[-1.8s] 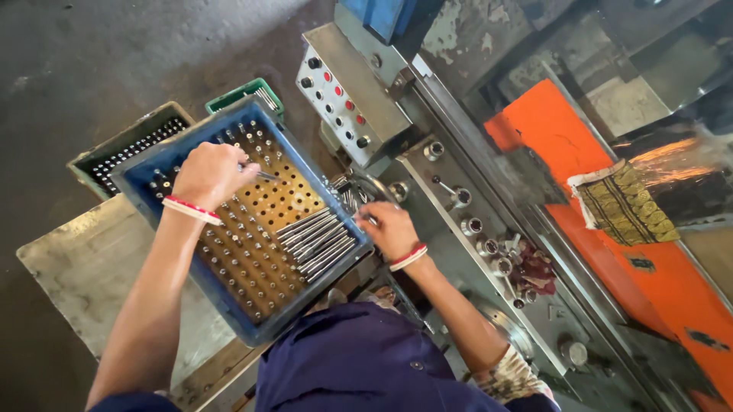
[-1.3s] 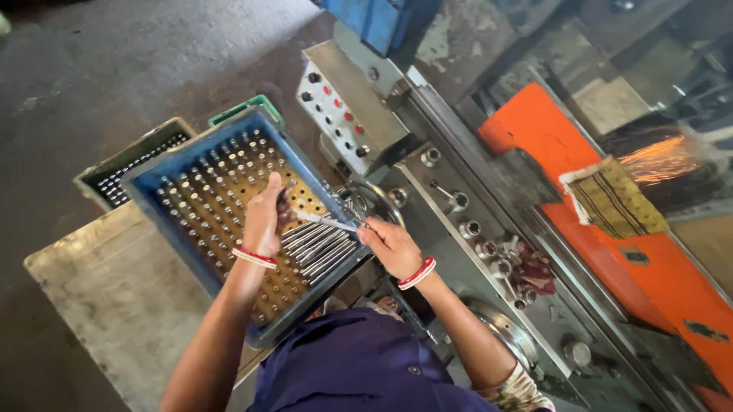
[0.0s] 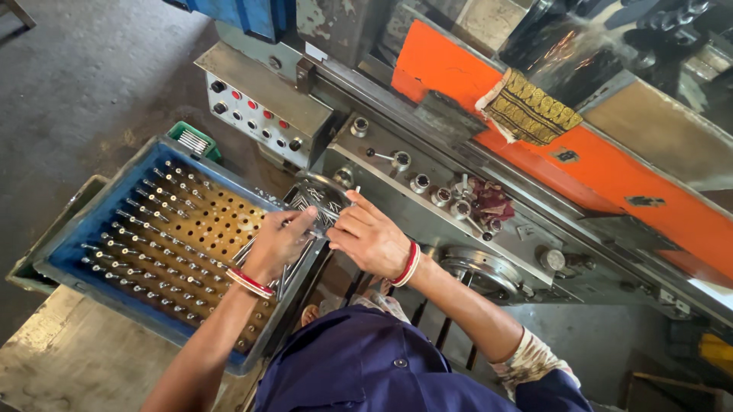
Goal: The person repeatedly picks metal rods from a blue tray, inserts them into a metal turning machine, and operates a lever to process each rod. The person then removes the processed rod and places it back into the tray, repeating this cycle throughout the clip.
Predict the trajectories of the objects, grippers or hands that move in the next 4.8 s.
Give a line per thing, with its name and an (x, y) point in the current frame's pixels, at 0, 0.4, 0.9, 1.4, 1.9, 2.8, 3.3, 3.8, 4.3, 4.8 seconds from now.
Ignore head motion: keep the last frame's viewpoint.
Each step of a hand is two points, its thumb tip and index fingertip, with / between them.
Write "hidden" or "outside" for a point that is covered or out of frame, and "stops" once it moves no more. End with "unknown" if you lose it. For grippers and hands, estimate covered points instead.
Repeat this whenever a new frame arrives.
steel rod 1: (286, 261) (286, 272) (277, 255) (270, 243) (282, 227) (545, 85) (574, 88) (568, 89) (568, 86) (579, 91)
steel rod 2: hidden hidden hidden hidden hidden (598, 36) (598, 36) (595, 39) (594, 40) (570, 43)
small metal drive clamp 1: (291, 223) (294, 226) (298, 231) (259, 209) hidden hidden hidden hidden hidden hidden
small hex key: (355, 192) (324, 237) (324, 256) (383, 266) (547, 252) outside outside outside outside outside
left hand: (312, 211)/(310, 233) (317, 216)/(315, 237) (324, 224)/(320, 232) (247, 195)/(259, 201) (267, 188)/(269, 188) (584, 26)/(583, 28) (577, 33)/(577, 40) (571, 35)/(567, 50) (559, 30)/(569, 45) (560, 45)/(564, 51)
right hand: (335, 246)/(332, 235) (332, 253)/(333, 242) (326, 276)/(361, 271) (368, 259)/(398, 273) (466, 335)/(469, 338) outside outside outside outside outside

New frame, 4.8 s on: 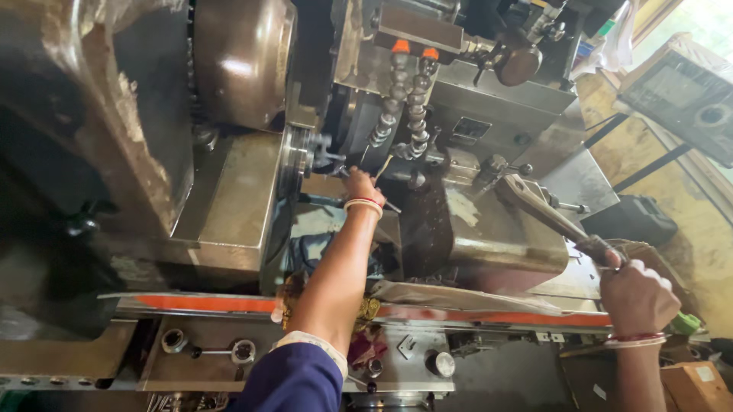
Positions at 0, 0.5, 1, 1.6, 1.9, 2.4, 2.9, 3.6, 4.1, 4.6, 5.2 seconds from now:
steel rod 1: (385, 203) (376, 187) (367, 171) (368, 171) (364, 171) (363, 170) (362, 167) (361, 174) (361, 174) (361, 174) hidden
steel rod 2: (353, 175) (336, 183) (345, 181) (352, 181) (351, 183) (349, 182) (349, 182) (152, 321) outside outside outside
small metal drive clamp 2: (341, 171) (327, 177) (323, 182) (322, 186) (325, 191) (320, 189) (316, 181) (193, 266) outside outside outside
small hex key: (610, 269) hidden hidden hidden hidden hidden hidden hidden hidden outside outside
long tailstock lever: (555, 220) (561, 213) (560, 216) (560, 220) (558, 220) (556, 223) (562, 219) (546, 195) stops
ball-tipped control lever: (214, 351) (214, 351) (214, 351) (214, 351) (214, 351) (214, 351) (214, 351) (237, 362) (229, 352) (213, 367) (213, 367)
left hand: (352, 161)/(359, 163) (342, 167)/(342, 167) (343, 161)/(344, 156) (339, 165)/(342, 162) (337, 164)/(346, 161) (337, 164)/(337, 162) (335, 161)/(336, 156) (239, 266)/(204, 256) outside outside outside
right hand: (610, 255)/(629, 282) (624, 240)/(636, 258) (618, 247)/(635, 268) (619, 250)/(637, 278) (617, 252)/(635, 280) (611, 255)/(626, 286) (612, 254)/(639, 246) (255, 382)/(236, 360) (219, 383)/(215, 358) outside outside

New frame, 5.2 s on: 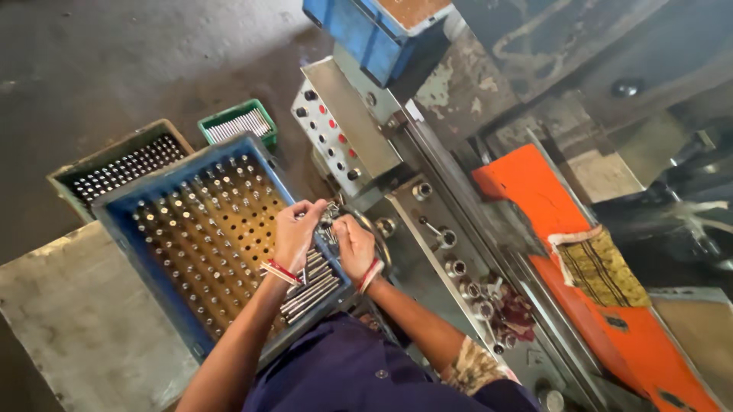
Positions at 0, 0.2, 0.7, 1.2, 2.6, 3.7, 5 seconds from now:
steel rod 3: hidden hidden hidden hidden (450, 310) (407, 293) (269, 252)
small metal drive clamp 2: (300, 214) (271, 220) (210, 214) hidden hidden (411, 287) (258, 224)
small hex key: (326, 223) hidden hidden hidden hidden (445, 327) hidden
left hand: (321, 202)/(321, 216) (287, 202)/(292, 219) (228, 202)/(221, 214) (236, 200)/(236, 204) (435, 273)/(441, 282) (441, 288)/(422, 306) (268, 199)/(271, 212)
right hand: (340, 223)/(336, 231) (321, 234)/(320, 235) (320, 284)/(316, 279) (334, 289)/(333, 281) (470, 339)/(476, 333) (454, 344)/(458, 332) (430, 371)/(437, 395)

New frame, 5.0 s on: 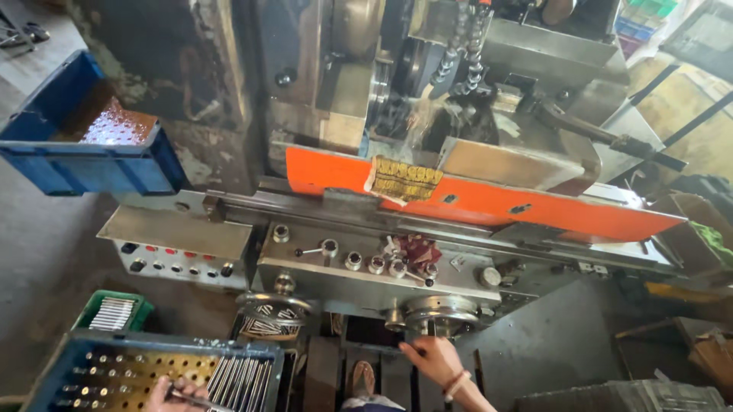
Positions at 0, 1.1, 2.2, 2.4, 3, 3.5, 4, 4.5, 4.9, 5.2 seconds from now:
steel rod 1: hidden (417, 100) (418, 159) (430, 150) (433, 140) (431, 139) (432, 141) (441, 138) (434, 132) (429, 127)
small metal drive clamp 1: hidden hidden hidden (396, 111) (396, 111) (396, 111) (397, 116) (398, 140) (391, 128) (392, 130)
small metal drive clamp 2: (170, 391) hidden hidden hidden hidden hidden hidden hidden (406, 123) (408, 124)
long tailstock lever: (601, 135) (600, 138) (595, 143) (592, 145) (592, 147) stops
left hand: (161, 363)/(173, 369) (423, 99)/(423, 105) (431, 127)/(428, 131) (425, 110)/(425, 116) (416, 103)/(418, 114) (410, 105)/(417, 111) (403, 106)/(410, 114) (412, 117)/(414, 117) (407, 116)/(408, 116) (405, 120)/(408, 117)
right hand: (403, 347)/(424, 358) (661, 155)/(670, 167) (655, 163)/(664, 185) (655, 165)/(663, 189) (656, 170)/(662, 198) (657, 171)/(667, 197) (656, 170)/(668, 195) (654, 166)/(672, 182) stops

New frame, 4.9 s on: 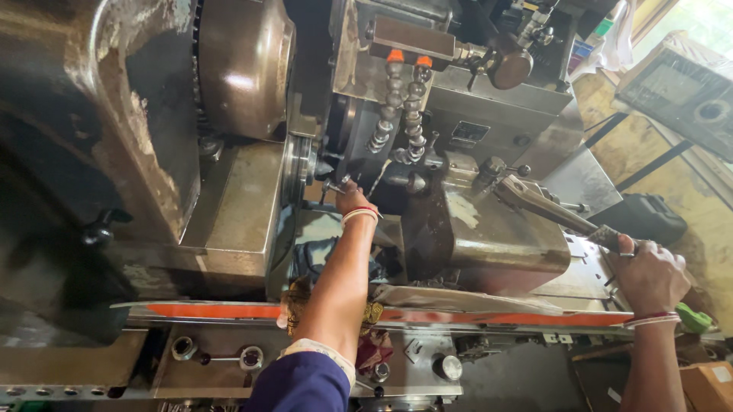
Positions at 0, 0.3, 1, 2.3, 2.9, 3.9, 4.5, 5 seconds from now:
steel rod 1: (377, 203) (370, 198) (374, 191) (365, 176) stops
small metal drive clamp 1: (328, 188) (329, 190) (325, 193) (324, 193) (327, 174) outside outside outside
small hex key: (625, 254) (626, 255) (629, 256) hidden hidden hidden hidden outside
long tailstock lever: (559, 213) (560, 214) (562, 216) (558, 220) (571, 229) (571, 229) hidden hidden
ball-tipped control lever: (221, 358) (221, 358) (221, 358) (221, 358) (221, 358) (221, 358) (238, 347) (220, 378)
left hand: (346, 173)/(348, 173) (345, 177)/(349, 173) (349, 176)/(349, 176) (337, 169)/(338, 167) (355, 188)/(351, 171) outside outside outside
right hand: (622, 239)/(641, 255) (623, 238)/(641, 257) (625, 238)/(642, 253) (619, 254)/(639, 272) outside outside (236, 375)/(234, 340) outside

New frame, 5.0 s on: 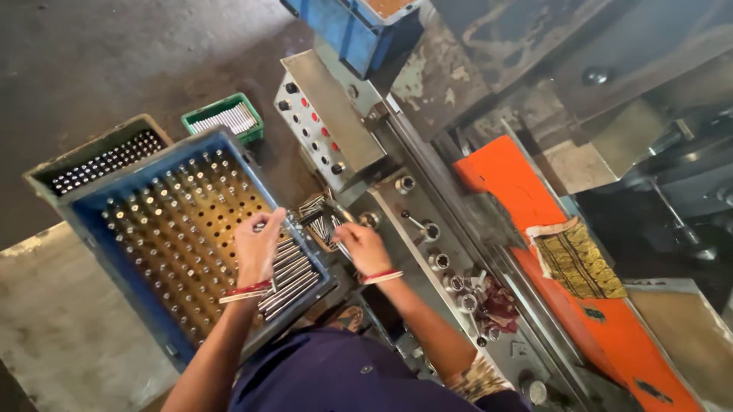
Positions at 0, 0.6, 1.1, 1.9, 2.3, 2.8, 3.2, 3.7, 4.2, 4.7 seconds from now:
steel rod 4: hidden hidden hidden hidden hidden (263, 215) (304, 267) (311, 289) (301, 288) (278, 334)
small metal drive clamp 1: (260, 227) (276, 247) (263, 243) (198, 232) (212, 221) (231, 206) (251, 226) (278, 252) (306, 280) (305, 279)
small hex key: (337, 225) (302, 244) (291, 247) hidden hidden hidden hidden hidden (336, 311) (371, 279)
left hand: (280, 212)/(282, 223) (292, 231)/(281, 240) (278, 229)/(273, 241) (217, 217)/(217, 229) (236, 189)/(228, 193) (252, 207)/(242, 210) (282, 242)/(286, 260) (305, 251)/(314, 259) (332, 275)/(323, 278) (332, 277)/(323, 296)
right hand: (341, 233)/(340, 237) (311, 235)/(312, 253) (304, 246)/(297, 257) (303, 274)/(296, 270) (313, 291)/(309, 285) (333, 278)/(338, 267) (322, 286)/(325, 288) (314, 313)/(327, 307) (342, 318)/(343, 317) (336, 324)/(338, 313)

